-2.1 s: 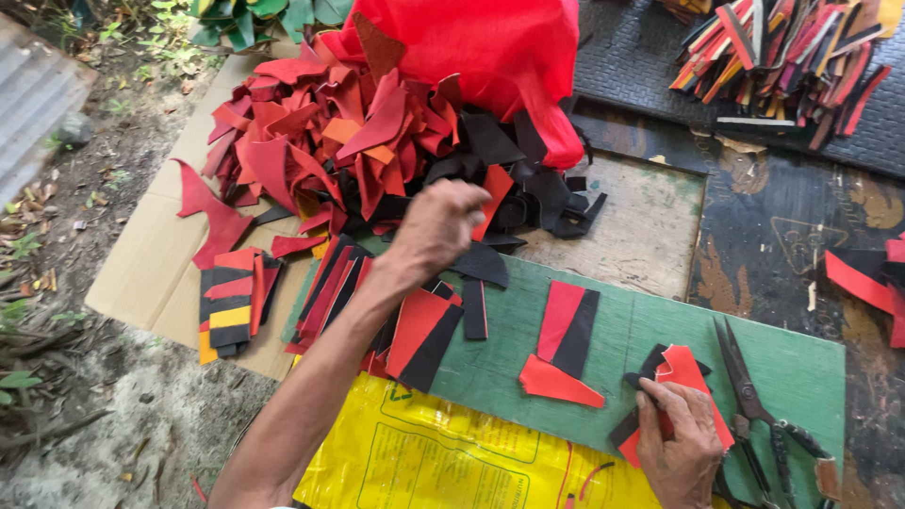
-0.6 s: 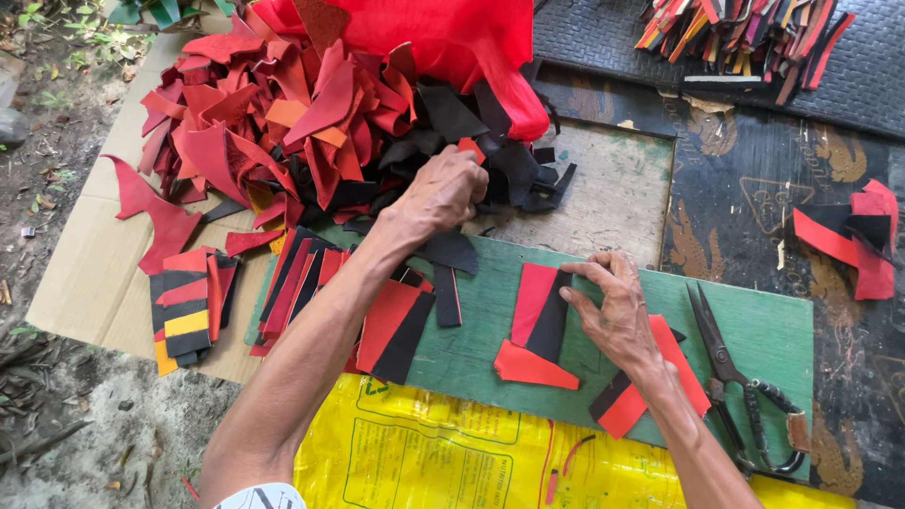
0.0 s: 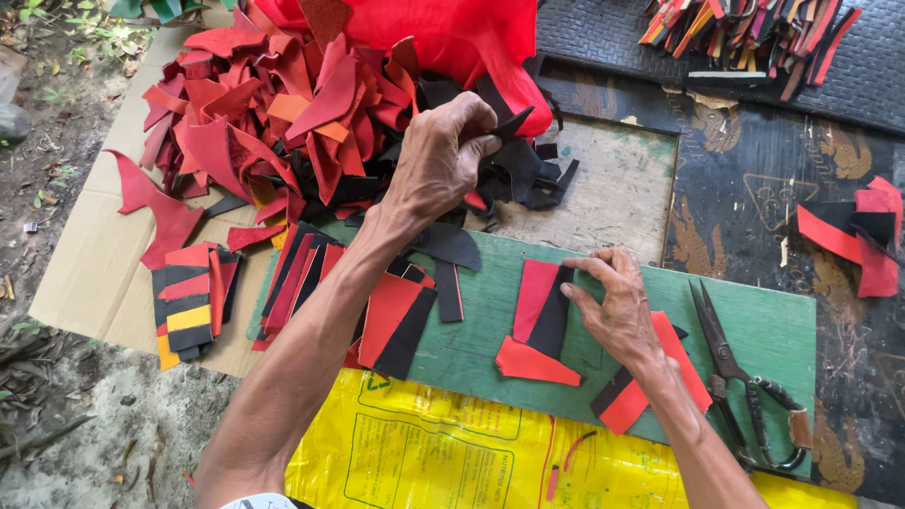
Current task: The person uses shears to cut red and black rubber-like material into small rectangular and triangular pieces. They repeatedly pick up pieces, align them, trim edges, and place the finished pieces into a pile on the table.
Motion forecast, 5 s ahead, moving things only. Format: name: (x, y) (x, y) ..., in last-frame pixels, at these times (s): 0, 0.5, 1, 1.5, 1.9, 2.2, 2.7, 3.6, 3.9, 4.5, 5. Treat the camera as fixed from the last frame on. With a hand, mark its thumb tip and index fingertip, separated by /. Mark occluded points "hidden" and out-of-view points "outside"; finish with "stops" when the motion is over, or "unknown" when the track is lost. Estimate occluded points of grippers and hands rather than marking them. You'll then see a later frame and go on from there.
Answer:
black triangular piece: (506, 126) (491, 200) (447, 170) (528, 240) (535, 238) (546, 249) stops
left hand: (493, 142)/(484, 123) (481, 217)/(490, 184) (443, 167)/(438, 151) (493, 222)/(496, 226) (506, 223)/(509, 222) (515, 240)/(517, 238) (517, 248)/(516, 240) (513, 244)/(519, 234) (512, 247)/(520, 237) (517, 269)/(521, 259) (507, 377)/(492, 327)
right hand: (565, 292)/(568, 263) (574, 283)/(571, 260) (583, 275)/(576, 256) (586, 270)/(580, 254) (585, 274)/(581, 253) (569, 291)/(582, 245) (566, 295)/(572, 250) (564, 297)/(560, 269) stops

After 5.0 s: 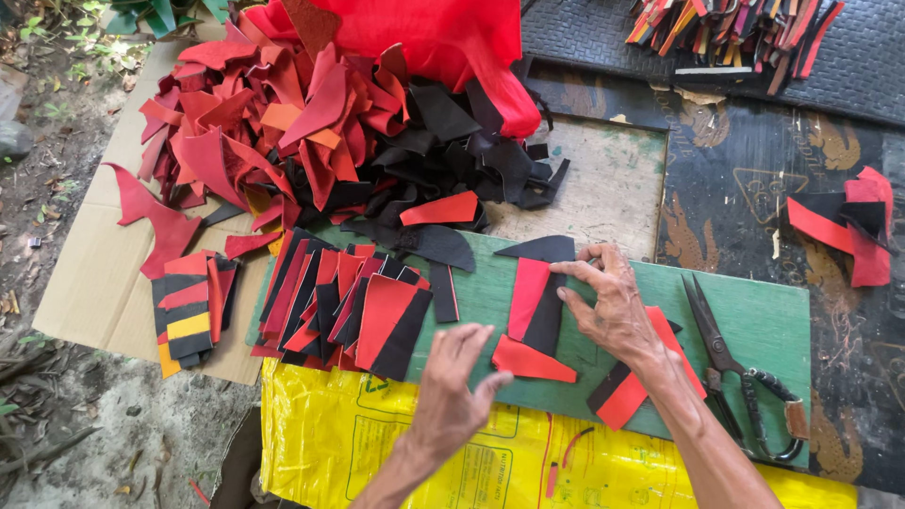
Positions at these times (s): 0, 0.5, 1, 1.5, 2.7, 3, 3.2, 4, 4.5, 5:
narrow red-and-black panel: (536, 304) (536, 304) (536, 304) (547, 299) (902, 205) (870, 212) stops
red tapered piece with angled end: (532, 362) (532, 362) (532, 362) (532, 362) (525, 367) (528, 367) (525, 365) (529, 368) (656, 311) outside
black triangular piece: (544, 249) (544, 249) (544, 249) (544, 249) (544, 249) (544, 249) (544, 249) (545, 250) (639, 263) (725, 299)
left hand: (505, 376)/(489, 327) (516, 381)/(492, 331) (512, 366)/(489, 324) (542, 340)/(512, 304) (534, 348)/(525, 315) (535, 346)/(526, 318) (527, 346)/(516, 317) (526, 373)/(520, 337) (656, 286)/(658, 285) (735, 289)/(742, 278)
right hand: (562, 296)/(555, 268) (557, 299)/(554, 269) (570, 274)/(572, 246) (558, 306)/(576, 266) outside outside outside (586, 257)/(577, 245) (667, 303)/(684, 294) outside

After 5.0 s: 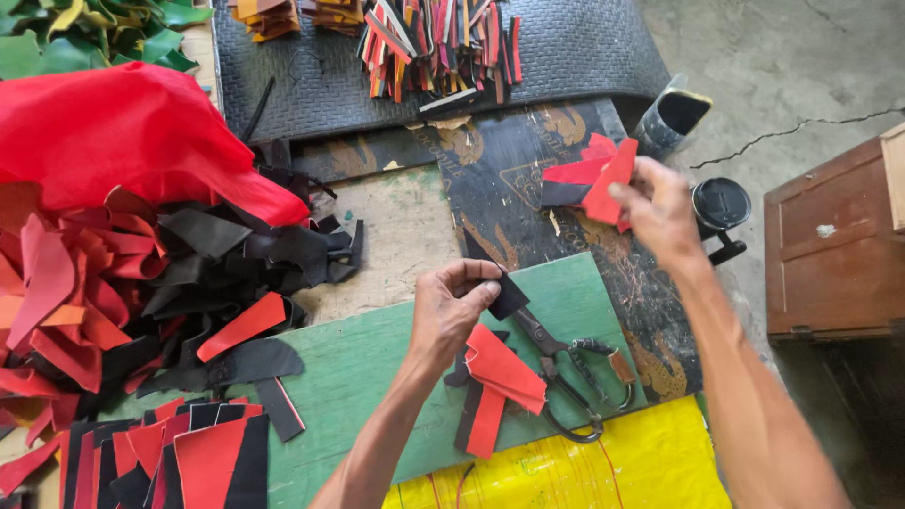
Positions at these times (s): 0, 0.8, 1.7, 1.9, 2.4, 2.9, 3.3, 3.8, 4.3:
red tapered piece with angled end: (611, 184) (591, 166) stops
black triangular piece: (506, 294) (512, 283) (592, 178) (593, 180) (601, 157) (580, 179) (560, 196) stops
wide red-and-black panel: (222, 465) (222, 465) (222, 465) (222, 465) (222, 465) (222, 465) (222, 465) (222, 465) (208, 494)
left hand: (497, 290)/(500, 277) (506, 290)/(481, 267) (459, 326)/(442, 295) (455, 328)/(439, 298) (443, 327)/(429, 299) (422, 344)/(409, 317) (378, 422)/(368, 407) (385, 450)/(370, 431) (177, 501)/(149, 462)
right hand: (606, 186)/(605, 169) (586, 210)/(584, 201) (603, 180)/(611, 171) (600, 182)/(610, 173) (616, 160)/(631, 147) (591, 180)/(605, 171) (521, 351)/(523, 339) (470, 393)/(474, 376) (471, 396)/(474, 378)

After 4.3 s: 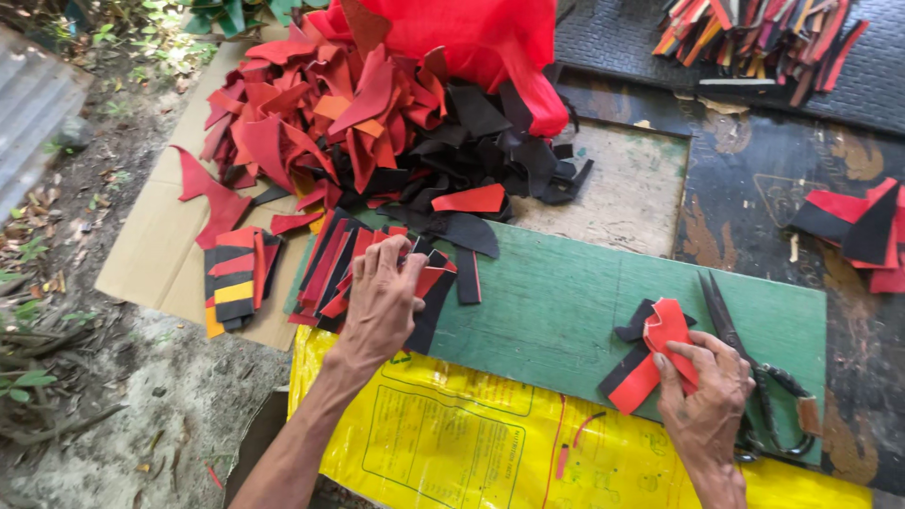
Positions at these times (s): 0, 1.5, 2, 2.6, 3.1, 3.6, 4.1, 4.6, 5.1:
wide red-and-black panel: (420, 308) (559, 290) stops
black curved piece: (465, 233) (465, 233) (465, 233) (494, 198) (587, 259) (576, 196) (533, 186) (568, 213) (575, 243)
left hand: (421, 294)/(425, 254) (539, 321)/(533, 272) (524, 298)/(519, 263) (483, 201)/(490, 183) (574, 254)/(593, 237) (533, 199)/(537, 177) (500, 191)/(519, 172) (534, 213)/(546, 195) (543, 230)/(532, 211)
right hand: (659, 360)/(673, 346) (572, 347)/(581, 315) (568, 345)/(572, 312) (570, 344)/(575, 311) (607, 258)/(617, 243) (624, 246)/(637, 226) (562, 340)/(573, 296) (622, 268)/(636, 240) (607, 240)/(618, 212)

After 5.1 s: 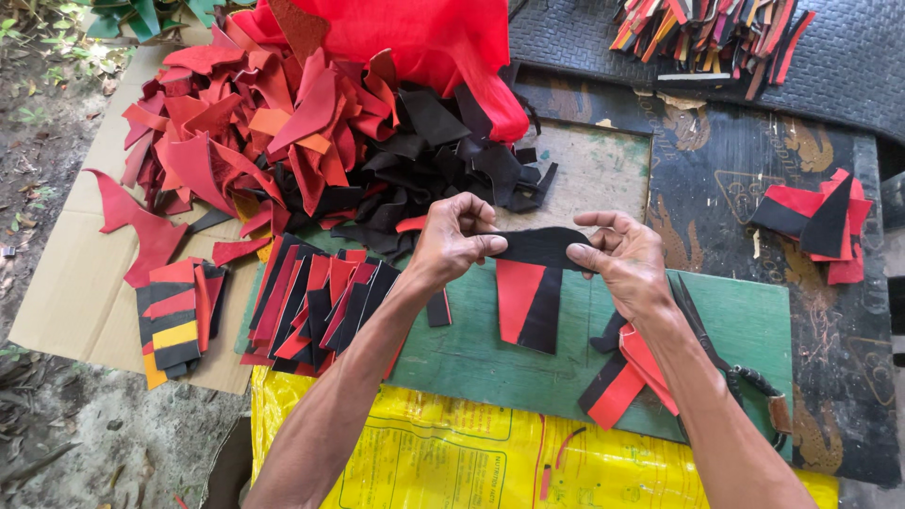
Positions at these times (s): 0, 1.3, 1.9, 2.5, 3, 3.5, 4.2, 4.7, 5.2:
black curved piece: (539, 247) (526, 241) (524, 243) (528, 247) (534, 248) (534, 249) (534, 246) (541, 241) (493, 200)
black rectangular strip: (438, 301) (438, 301) (438, 301) (438, 301) (438, 301) (438, 301) (440, 280) (381, 126) (408, 133)
left hand: (503, 244)/(491, 223) (476, 234)/(480, 223) (403, 184)/(400, 176) (344, 205)/(344, 187) (433, 283)/(441, 282) (428, 238)/(429, 240) (425, 259)/(432, 250) (370, 147)/(380, 132) (384, 149)/(394, 144)
right hand: (571, 250)/(579, 219) (565, 245)/(566, 231) (563, 250)/(565, 233) (560, 245)/(563, 226) (564, 245)/(567, 228) (565, 248)/(568, 228) (564, 244)/(567, 225) (573, 235)/(567, 220) (559, 208)/(558, 185)

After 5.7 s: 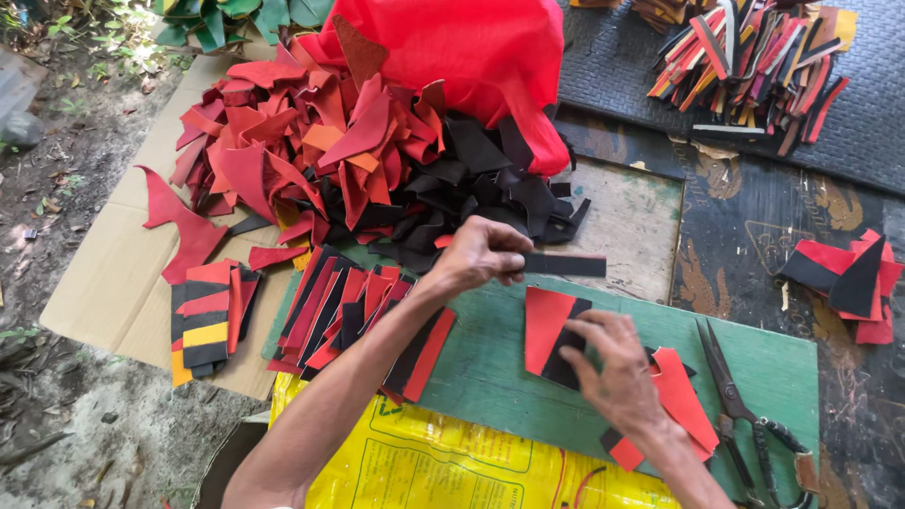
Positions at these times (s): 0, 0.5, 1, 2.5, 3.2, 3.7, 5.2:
black rectangular strip: (557, 264) (563, 277) (565, 281) (560, 283) (562, 286) (563, 288) (564, 277)
left hand: (522, 258)/(531, 249) (526, 261)/(533, 253) (511, 266)/(535, 259) (512, 267)/(539, 253) (534, 285)/(540, 264) (534, 287)/(542, 265) (393, 197)/(374, 204)
right hand: (567, 352)/(571, 323) (568, 364)/(551, 310) (568, 367)/(548, 311) (547, 356)/(551, 316) (545, 344)/(550, 302) (566, 372)/(569, 325) (684, 371)/(687, 362)

